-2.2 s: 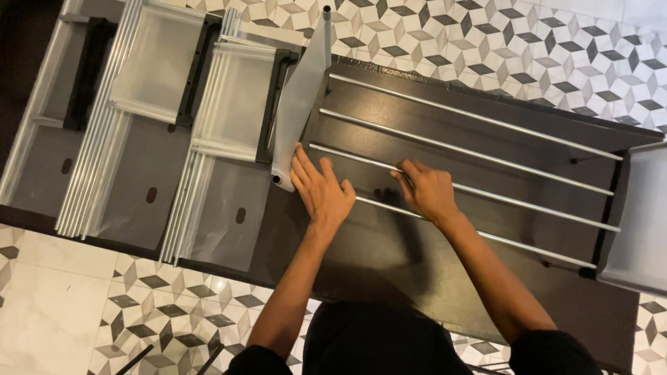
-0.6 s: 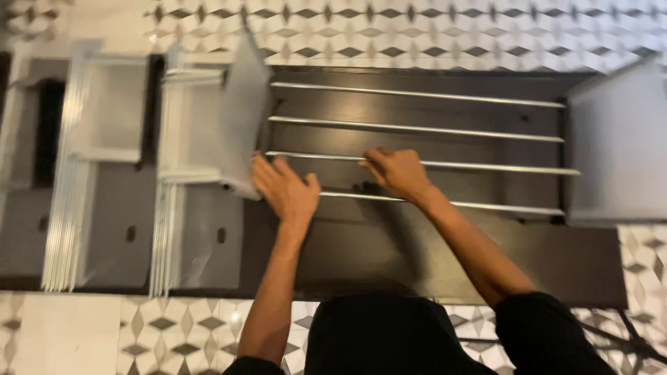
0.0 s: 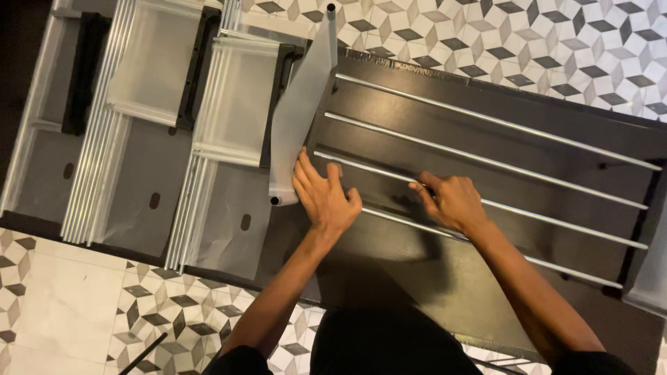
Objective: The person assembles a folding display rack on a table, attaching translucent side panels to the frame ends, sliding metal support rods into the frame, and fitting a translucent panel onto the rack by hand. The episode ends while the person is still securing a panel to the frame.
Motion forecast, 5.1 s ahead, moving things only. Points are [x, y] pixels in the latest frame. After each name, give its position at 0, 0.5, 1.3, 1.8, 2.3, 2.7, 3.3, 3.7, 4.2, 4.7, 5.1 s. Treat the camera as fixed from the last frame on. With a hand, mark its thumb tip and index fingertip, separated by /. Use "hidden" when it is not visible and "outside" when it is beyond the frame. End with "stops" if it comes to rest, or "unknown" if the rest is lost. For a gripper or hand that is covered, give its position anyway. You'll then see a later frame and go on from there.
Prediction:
translucent side panel with black bracket: [652, 255] [652, 255] [652, 255] [652, 255] outside outside outside outside outside stops
translucent side panel with black bracket: [302, 109] [302, 109] [302, 109] [302, 109] [302, 109] [302, 109] [278, 137] [274, 153] [269, 162] [264, 171] [266, 173]
metal support rod: [479, 200] [484, 200] [485, 191] [469, 178] [441, 168] [445, 170] [432, 176] [428, 186] [423, 193] [419, 202] [420, 204]
metal support rod: [485, 160] [485, 160] [485, 160] [485, 160] [485, 160] [485, 160] [470, 149] [461, 161] [453, 168] [443, 182] [445, 181]
metal support rod: [497, 122] [497, 122] [497, 122] [497, 122] [497, 122] [497, 122] [482, 113] [469, 125] [456, 132] [445, 144] [445, 145]
metal support rod: [461, 237] [461, 237] [461, 237] [461, 237] [461, 237] [461, 237] [459, 225] [456, 238] [440, 248] [418, 267] [511, 256]
left hand: [350, 189]/[334, 170] [350, 186]/[336, 170] [403, 184]/[390, 157] [539, 216]/[543, 189] [587, 210]/[595, 205] [592, 210]/[592, 205] [581, 197]/[577, 192] [578, 193]/[572, 187] [576, 191]/[571, 186] [573, 184]/[568, 180] [574, 191]/[569, 185]
right hand: [412, 184]/[421, 184] [412, 181]/[421, 183] [504, 205]/[511, 194] [605, 248]/[622, 239] [574, 243]/[602, 226] [570, 234]/[604, 217] [579, 218]/[623, 201] [591, 209]/[614, 194] [586, 213]/[610, 188] [583, 216]/[606, 184] [584, 215]/[609, 191]

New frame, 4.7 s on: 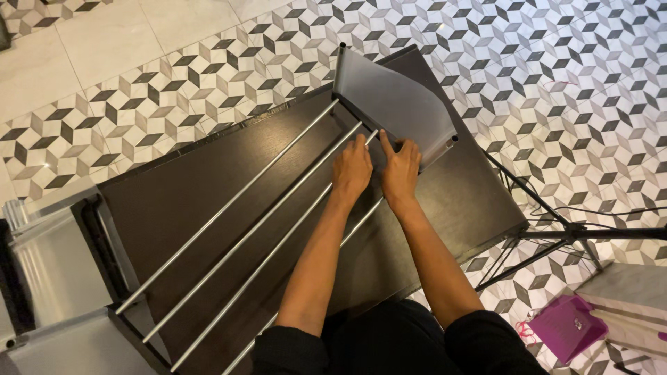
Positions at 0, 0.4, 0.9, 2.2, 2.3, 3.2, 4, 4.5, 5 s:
translucent side panel with black bracket: [395, 105] [391, 103] [385, 101] [387, 103] [386, 103] [386, 103] [386, 107] [382, 105] [379, 104]
translucent side panel with black bracket: [83, 352] [85, 354] [78, 350] [75, 354] [75, 354] [79, 350] [95, 364] [105, 373] outside
metal support rod: [279, 245] [281, 245] [281, 251] [288, 251] [288, 251] [280, 252] [337, 152] [294, 258] [293, 262]
metal support rod: [255, 229] [254, 229] [249, 229] [246, 235] [246, 235] [245, 237] [264, 249] [244, 252] [241, 256]
metal support rod: [229, 204] [227, 205] [223, 205] [219, 211] [219, 211] [218, 213] [226, 246] [214, 239] [212, 240]
metal support rod: [276, 316] [341, 244] [352, 224] [355, 221] [354, 221] [343, 236] [351, 274] [345, 243] [343, 243]
left hand: [367, 146]/[363, 145] [371, 150]/[366, 147] [377, 144]/[373, 147] [380, 148]/[372, 154] [380, 148]/[372, 154] [369, 142]/[364, 147] [341, 151]/[339, 158] [372, 147]/[366, 152] [372, 150]/[367, 154]
right hand: [394, 160]/[383, 130] [392, 160]/[388, 134] [379, 145]/[385, 132] [380, 146]/[388, 133] [380, 146]/[389, 133] [387, 148]/[388, 136] [389, 156]/[382, 137] [381, 146]/[383, 135] [381, 145]/[382, 135]

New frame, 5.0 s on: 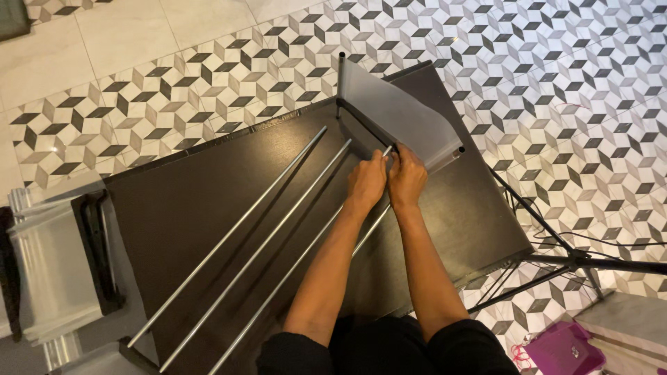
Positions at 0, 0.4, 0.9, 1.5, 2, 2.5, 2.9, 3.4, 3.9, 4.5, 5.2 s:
translucent side panel with black bracket: [399, 114] [395, 116] [399, 112] [399, 110] [397, 112] [396, 112] [394, 112] [411, 118] [449, 124] [463, 125] [461, 119]
translucent side panel with black bracket: [113, 364] [112, 362] [113, 363] [111, 358] [111, 355] [111, 355] [113, 353] [118, 354] [147, 361] [150, 338] [133, 289]
metal support rod: [298, 262] [300, 261] [300, 262] [301, 261] [301, 259] [302, 259] [299, 259] [306, 264] [325, 265] [319, 243] [308, 229]
metal support rod: [255, 254] [257, 255] [257, 253] [256, 252] [256, 253] [256, 253] [255, 253] [263, 255] [285, 248] [282, 218] [277, 206]
metal support rod: [227, 236] [229, 237] [228, 237] [227, 238] [227, 237] [226, 238] [225, 239] [234, 237] [258, 228] [258, 192] [258, 179]
metal support rod: [357, 249] [353, 252] [353, 244] [352, 240] [353, 234] [355, 231] [354, 230] [360, 238] [404, 239] [350, 286] [332, 249]
left hand: [386, 157]/[379, 161] [384, 156]/[378, 160] [386, 156]/[380, 160] [385, 157]/[380, 163] [386, 156]/[379, 162] [384, 156]/[378, 163] [383, 157]/[376, 163] [398, 163]/[389, 168] [426, 169]/[419, 171] [429, 168]/[423, 166] [431, 167]/[420, 168]
right hand: [395, 153]/[397, 143] [396, 157]/[395, 143] [399, 156]/[397, 143] [398, 153]/[397, 139] [398, 152]/[396, 140] [396, 153]/[394, 139] [394, 154]/[394, 139] [409, 160]/[406, 145] [439, 165]/[439, 150] [448, 167]/[451, 151] [447, 166]/[448, 149]

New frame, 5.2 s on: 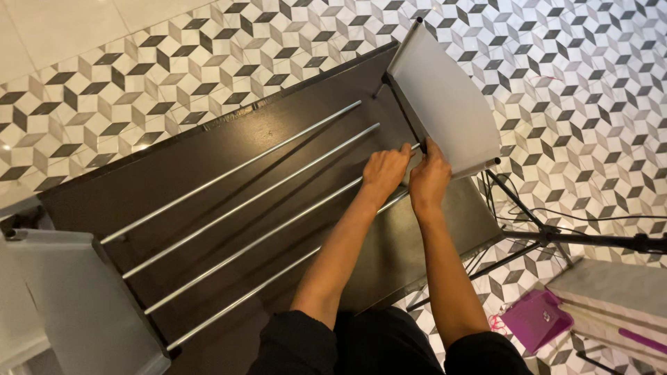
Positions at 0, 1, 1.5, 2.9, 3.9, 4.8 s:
translucent side panel with black bracket: [442, 104] [449, 103] [450, 109] [454, 112] [451, 115] [454, 120]
translucent side panel with black bracket: [85, 307] [75, 275] stops
metal support rod: [285, 225] [303, 217] [313, 210] stops
metal support rod: [252, 200] [258, 194] [258, 193] [266, 192] [265, 191] [262, 188]
metal support rod: [231, 172] [260, 153] stops
left hand: [412, 154]/[401, 155] [411, 153]/[398, 156] [397, 139]/[386, 133] [390, 130]/[385, 132] stops
right hand: [428, 154]/[429, 136] [429, 160]/[431, 138] [421, 146]/[421, 121] [421, 141]/[421, 117] [419, 143]/[419, 120] [419, 152]/[418, 139]

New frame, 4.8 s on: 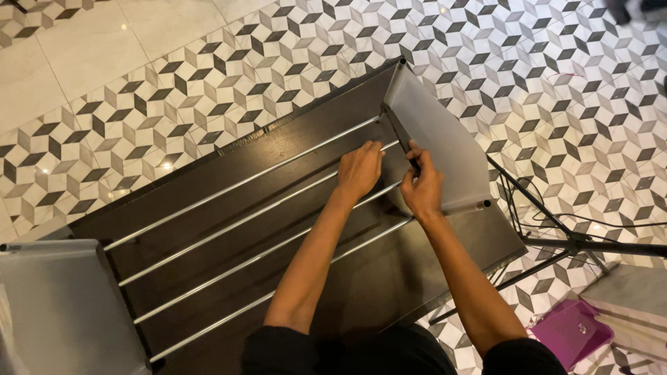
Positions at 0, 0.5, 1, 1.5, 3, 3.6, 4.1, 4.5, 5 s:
translucent side panel with black bracket: [438, 141] [437, 152] [444, 154] [444, 154] [430, 161] [429, 162] [433, 167] [432, 172] [437, 173]
translucent side panel with black bracket: [65, 310] [65, 310] [65, 310] [65, 310] [84, 327] [80, 327] [77, 319] [75, 315] [61, 313]
metal support rod: [261, 213] [257, 214] [258, 216] [282, 221] [261, 221] [257, 221] stops
metal support rod: [242, 183] [242, 183] [242, 183] [242, 183] [241, 195] [238, 197] [239, 195] [239, 197] [243, 198]
metal support rod: [273, 294] [273, 294] [273, 294] [273, 294] [318, 277] [317, 277] [313, 281] [315, 283] [271, 309]
left hand: [383, 151]/[380, 151] [384, 154]/[378, 155] [383, 157]/[378, 154] [379, 163]/[368, 165] [374, 173]/[357, 177] [373, 175]/[356, 179] [375, 175]/[358, 178] [375, 177]/[365, 173] [386, 183]/[365, 176]
right hand: [413, 169]/[410, 156] [405, 184]/[398, 159] [408, 191]/[396, 175] [531, 96]/[519, 87] [393, 145]/[380, 159] [391, 140]/[375, 156] [394, 137]/[372, 158] [391, 139]/[373, 160] [406, 128]/[397, 133]

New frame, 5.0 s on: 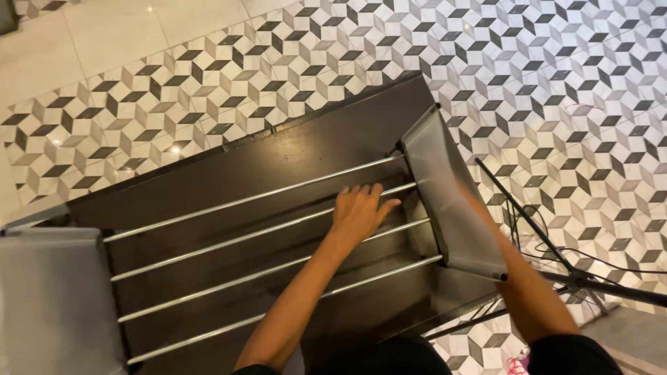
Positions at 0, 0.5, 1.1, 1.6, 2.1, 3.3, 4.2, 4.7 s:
translucent side panel with black bracket: [450, 198] [456, 245] [456, 245] [447, 207] [449, 207] [446, 206] [444, 211] [443, 221]
translucent side panel with black bracket: [57, 302] [20, 374] [20, 374] [20, 374] [20, 374] [23, 347] [34, 309] [36, 286]
metal support rod: [275, 269] [247, 334] [247, 334] [247, 334] [247, 334] [260, 295] [252, 285] [250, 281]
metal support rod: [265, 231] [246, 282] [246, 282] [246, 282] [246, 282] [247, 254] [244, 246] [243, 244]
metal support rod: [253, 198] [249, 208] [261, 199] [242, 212] [242, 215] [241, 214] [239, 207] [236, 208]
metal support rod: [266, 317] [249, 346] [249, 346] [249, 346] [249, 346] [245, 342] [292, 316] [284, 323]
left hand: [398, 202]/[378, 191] [378, 176]/[369, 151] [395, 163]/[390, 142] [380, 164]/[385, 157] [377, 161]/[382, 153] [381, 165]/[383, 157] [383, 165]/[382, 164] [383, 170]/[384, 164]
right hand: [426, 148]/[415, 150] [369, 147]/[367, 122] [409, 197]/[405, 174] [389, 206]/[396, 177] [393, 206]/[397, 177] [401, 147]/[394, 144] [403, 149]/[396, 149] [405, 159]/[390, 153]

